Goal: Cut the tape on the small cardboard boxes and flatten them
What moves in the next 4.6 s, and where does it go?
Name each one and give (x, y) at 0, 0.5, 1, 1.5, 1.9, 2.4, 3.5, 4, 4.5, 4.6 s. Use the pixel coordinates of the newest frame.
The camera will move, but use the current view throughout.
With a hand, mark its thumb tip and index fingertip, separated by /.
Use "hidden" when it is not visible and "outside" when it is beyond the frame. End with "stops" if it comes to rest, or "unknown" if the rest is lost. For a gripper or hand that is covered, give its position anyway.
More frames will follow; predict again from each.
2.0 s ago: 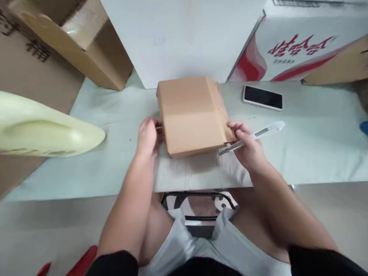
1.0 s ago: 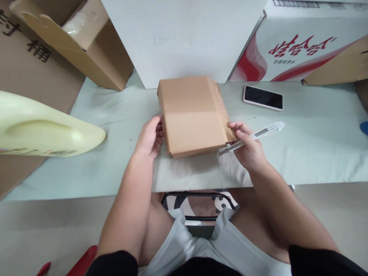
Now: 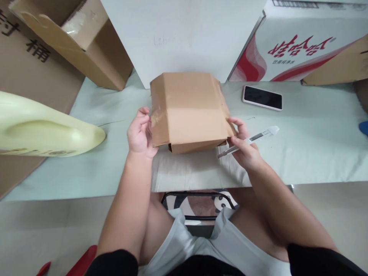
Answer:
small brown cardboard box: (192, 112) (194, 109) (192, 110) (194, 106) (194, 104) (193, 107) (192, 108) (194, 105) (193, 101) (193, 101)
left hand: (148, 113)/(147, 113) (138, 115)/(143, 104) (130, 107)/(142, 109) (145, 125)/(135, 105) (144, 116)/(136, 102) (145, 115)/(144, 112) (138, 111)/(142, 108) (144, 109)/(141, 112) (137, 114)/(133, 113) (137, 113)/(133, 113)
right hand: (229, 137)/(226, 121) (228, 136)/(228, 121) (235, 128)/(231, 119) (236, 128)/(231, 118) (236, 128)/(232, 118) (234, 129)/(230, 118) (232, 129)/(228, 120) stops

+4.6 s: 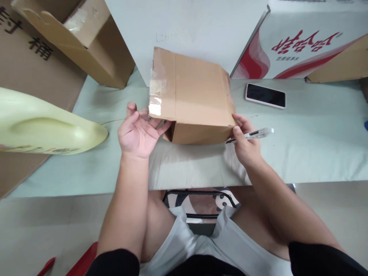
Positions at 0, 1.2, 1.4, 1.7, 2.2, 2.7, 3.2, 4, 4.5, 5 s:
small brown cardboard box: (195, 98) (191, 103) (192, 104) (192, 103) (194, 103) (196, 104) (199, 104) stops
white utility knife: (251, 136) (248, 136) (249, 135) (252, 135) (249, 137) (257, 139) (239, 149) (247, 149) stops
left hand: (139, 110)/(136, 110) (143, 108)/(128, 106) (150, 107)/(136, 104) (154, 108)/(140, 105) (145, 107)/(131, 104) (157, 112)/(143, 106) (177, 119)/(154, 108) (176, 125)/(167, 120) (185, 124)/(167, 123) (177, 122)/(166, 121)
right hand: (233, 127)/(231, 116) (229, 128)/(223, 120) (229, 127)/(223, 121) (230, 137)/(225, 121) (226, 136)/(223, 120) (237, 135)/(233, 116) (225, 141)/(216, 130) (228, 140)/(224, 132) stops

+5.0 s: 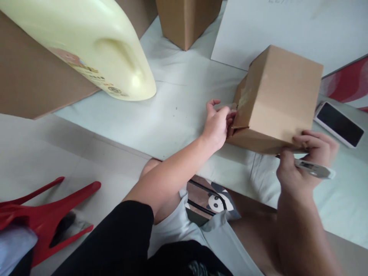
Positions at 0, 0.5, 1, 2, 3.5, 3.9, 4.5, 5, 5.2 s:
small brown cardboard box: (277, 100) (277, 101) (278, 101) (286, 102) (288, 101) (288, 101) (288, 101) (287, 102) (291, 100)
white utility knife: (309, 167) (309, 166) (311, 167) (243, 156) stops
left hand: (233, 108)/(218, 102) (237, 112)/(224, 103) (235, 110)/(220, 103) (234, 109)/(227, 106) (242, 121)/(236, 120) (238, 122)/(241, 122) (234, 126)/(247, 121) (230, 113)/(239, 116) (237, 118)/(246, 122)
right hand: (281, 152)/(291, 141) (279, 153)/(291, 141) (275, 152)/(290, 142) (249, 154)/(242, 137) (248, 154)/(240, 134) (249, 155)/(240, 136) (249, 153)/(242, 137) (247, 153)/(241, 139) (247, 152)/(240, 140)

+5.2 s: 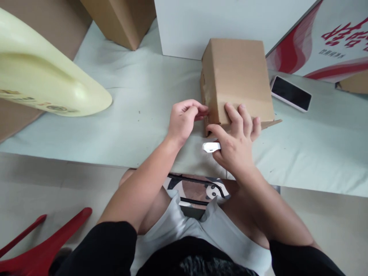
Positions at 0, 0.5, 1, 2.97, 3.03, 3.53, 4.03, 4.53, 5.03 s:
small brown cardboard box: (237, 84) (238, 85) (235, 83) (214, 94) (214, 95) (216, 79) (217, 77) (217, 81) (216, 81)
white utility knife: (212, 146) (213, 147) (215, 155) (254, 208) (254, 215) (245, 170) (247, 163) (258, 165) (253, 156)
left hand: (197, 111)/(205, 113) (194, 107)/(203, 114) (219, 104)/(213, 85) unknown
right hand: (216, 141)/(208, 131) (216, 142)/(209, 131) (215, 143)/(207, 140) (227, 172)/(214, 176) (226, 173)/(212, 176) (230, 143)/(227, 130) (229, 141)/(229, 125) (234, 143)/(236, 130) (233, 140)/(233, 120)

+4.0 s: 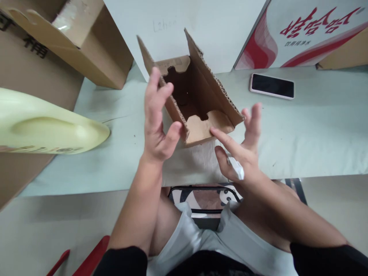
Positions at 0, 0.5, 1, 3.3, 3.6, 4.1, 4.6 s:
small brown cardboard box: (189, 96) (188, 99) (188, 99) (197, 118) stops
white utility knife: (235, 166) (246, 166) (241, 157) (278, 165) (272, 167) (284, 174) hidden
right hand: (217, 147)/(208, 135) (222, 148)/(217, 137) (221, 145)/(213, 128) (222, 136)/(230, 141) (218, 138)/(227, 143) (223, 147)/(234, 156) unknown

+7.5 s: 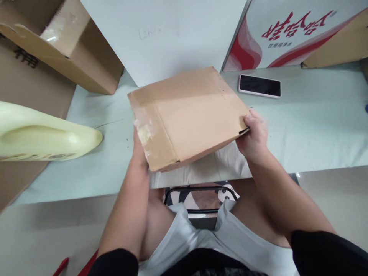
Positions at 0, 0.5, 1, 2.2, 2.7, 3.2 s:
small brown cardboard box: (189, 117) (171, 115) (172, 122) hidden outside outside
right hand: (243, 113)/(239, 121) (230, 118)/(230, 125) (229, 118)/(233, 118) outside unknown

